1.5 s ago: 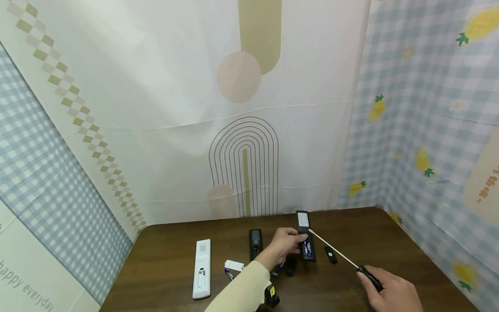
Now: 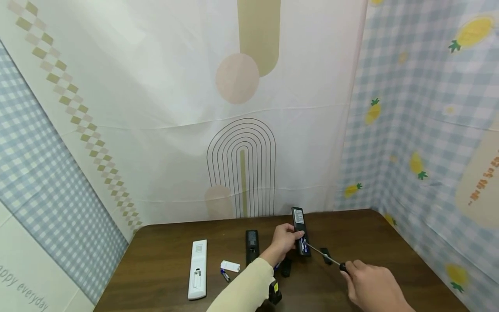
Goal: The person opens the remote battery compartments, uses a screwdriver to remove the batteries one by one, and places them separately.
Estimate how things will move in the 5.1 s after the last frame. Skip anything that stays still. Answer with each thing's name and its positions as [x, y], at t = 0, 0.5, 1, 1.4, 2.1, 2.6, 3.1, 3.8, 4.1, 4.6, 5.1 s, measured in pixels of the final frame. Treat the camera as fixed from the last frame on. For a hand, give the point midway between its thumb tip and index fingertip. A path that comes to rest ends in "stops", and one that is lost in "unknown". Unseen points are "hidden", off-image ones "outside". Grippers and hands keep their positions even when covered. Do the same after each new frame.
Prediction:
blue and silver battery: [305, 246] [304, 246] [303, 246] [320, 263] [335, 268] stops

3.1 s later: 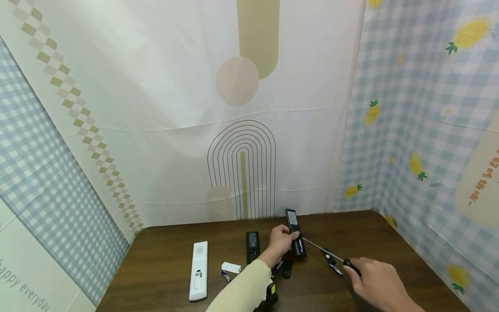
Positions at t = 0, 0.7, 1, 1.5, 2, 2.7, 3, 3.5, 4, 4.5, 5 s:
black remote with white label: [295, 232] [293, 232] [293, 232] [294, 234] [296, 231] [300, 225] stops

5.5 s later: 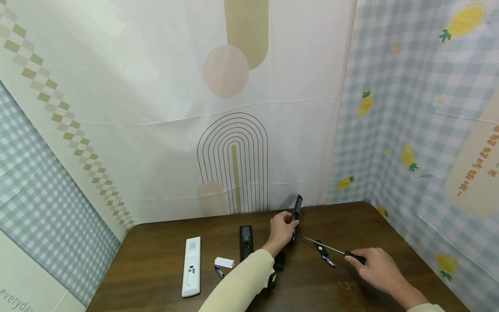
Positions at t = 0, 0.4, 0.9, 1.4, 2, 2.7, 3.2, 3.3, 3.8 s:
black remote with white label: [296, 218] [296, 219] [296, 220] [297, 220] [296, 220] [292, 222] [291, 238] [291, 240] hidden
black-handled screwdriver: [338, 250] [336, 253] [335, 253] [334, 255] [336, 255] [337, 252] [348, 251] [349, 250] hidden
blue and silver battery: [295, 235] [295, 235] [296, 237] [303, 247] [312, 260] stops
left hand: [298, 219] [299, 219] [299, 221] [299, 222] [299, 221] [294, 222] [291, 237] [291, 239] unknown
right hand: [347, 257] [344, 260] [343, 260] [342, 262] [345, 260] [349, 259] [359, 257] [360, 257] unknown

